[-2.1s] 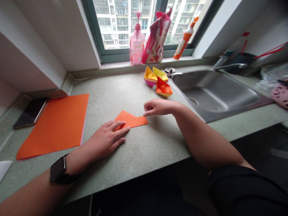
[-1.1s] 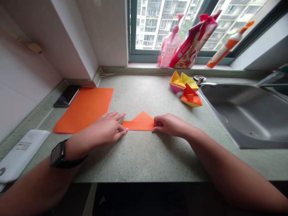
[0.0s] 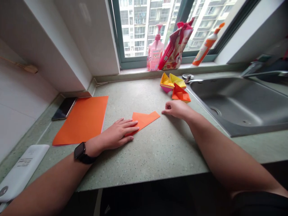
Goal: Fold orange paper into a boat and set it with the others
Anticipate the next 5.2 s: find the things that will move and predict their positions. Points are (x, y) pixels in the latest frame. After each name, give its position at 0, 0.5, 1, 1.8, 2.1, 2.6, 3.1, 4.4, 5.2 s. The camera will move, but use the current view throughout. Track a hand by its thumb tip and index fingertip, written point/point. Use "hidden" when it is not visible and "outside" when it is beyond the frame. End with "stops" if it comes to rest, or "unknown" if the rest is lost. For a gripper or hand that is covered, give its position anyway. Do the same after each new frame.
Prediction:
folded orange paper: (140, 121) (139, 121) (135, 119) (133, 118) (131, 115) stops
left hand: (133, 139)/(140, 130) (132, 136)/(137, 126) (128, 131)/(137, 129) (137, 128)/(136, 131) (139, 122)/(137, 124) (139, 125)/(141, 126) (140, 123)/(142, 124) (140, 125)/(146, 126) (141, 126)/(146, 125)
right hand: (161, 113)/(166, 113) (151, 124)/(152, 125) (145, 121)/(139, 116) (144, 116)/(137, 113) (144, 122)/(143, 121) (146, 123)/(146, 125) (145, 122)/(148, 123) (145, 121)/(149, 123) (147, 120)/(150, 123)

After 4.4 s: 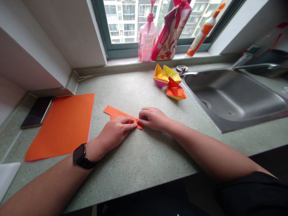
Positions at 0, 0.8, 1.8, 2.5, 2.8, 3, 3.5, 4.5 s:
left hand: (132, 128)/(139, 127) (133, 128)/(139, 127) (134, 129)/(140, 124) (137, 133)/(141, 124) stops

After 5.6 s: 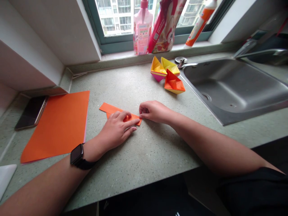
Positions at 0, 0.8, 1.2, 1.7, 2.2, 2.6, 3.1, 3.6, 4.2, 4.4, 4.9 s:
left hand: (135, 128)/(139, 121) (135, 128)/(139, 121) (134, 127)/(138, 122) (130, 124)/(132, 121) (130, 125)/(134, 126) (130, 126)/(133, 127) (129, 125)/(131, 123) (130, 125)/(131, 125) (130, 125)/(131, 126) stops
right hand: (141, 117)/(141, 116) (141, 117)/(141, 116) (140, 118)/(141, 116) (140, 118)/(141, 117) (141, 118)/(142, 117) (141, 118)/(141, 117) (138, 117)/(134, 117) (137, 118)/(137, 119) (137, 119)/(139, 120) (136, 119)/(138, 120) (135, 121)/(137, 122)

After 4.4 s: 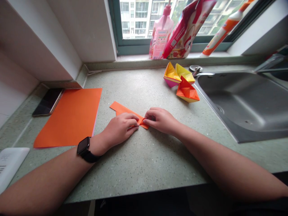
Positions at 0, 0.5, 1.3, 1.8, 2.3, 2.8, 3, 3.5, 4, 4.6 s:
left hand: (138, 127)/(138, 129) (137, 127)/(138, 129) (138, 127)/(142, 124) (138, 127)/(145, 126) (139, 127)/(144, 126) (139, 127)/(143, 128) (139, 127)/(141, 129) (139, 127)/(143, 127) (138, 130)/(142, 128) (141, 134)/(145, 125)

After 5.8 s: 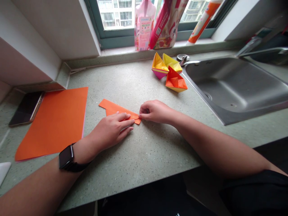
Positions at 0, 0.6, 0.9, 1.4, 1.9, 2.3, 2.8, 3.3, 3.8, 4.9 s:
left hand: (131, 127)/(134, 124) (133, 129)/(135, 123) (133, 130)/(136, 122) (135, 130)/(138, 120) (136, 128)/(136, 122) (130, 126)/(130, 124) (132, 125)/(131, 126) (130, 126)/(129, 127) (130, 126)/(129, 127) (124, 117)/(126, 116)
right hand: (140, 117)/(141, 118) (137, 118)/(141, 118) (139, 117)/(141, 117) (142, 114)/(145, 116) (140, 117)/(144, 117) (140, 117)/(145, 117) (140, 117)/(144, 117) (137, 118)/(144, 117) (137, 118)/(144, 116) (142, 108)/(146, 109)

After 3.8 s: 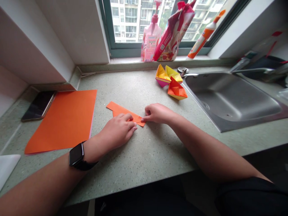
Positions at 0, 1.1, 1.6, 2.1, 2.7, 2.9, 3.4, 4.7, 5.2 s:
folded orange paper: (124, 113) (127, 115) (132, 114) (133, 110) (136, 110) (137, 109) stops
left hand: (135, 128)/(134, 129) (131, 119)/(132, 118) (126, 115)/(125, 114) (136, 129)/(134, 119) (133, 125)/(132, 125) (132, 124)/(132, 126) (134, 124)/(134, 126) (132, 122)/(135, 117) (131, 122)/(136, 119)
right hand: (141, 121)/(147, 119) (147, 112)/(150, 113) (149, 111)/(147, 112) (140, 121)/(136, 118) (143, 117)/(141, 113) (144, 115)/(144, 113) (141, 123)/(139, 124) (141, 125)/(137, 126) (142, 122)/(138, 125)

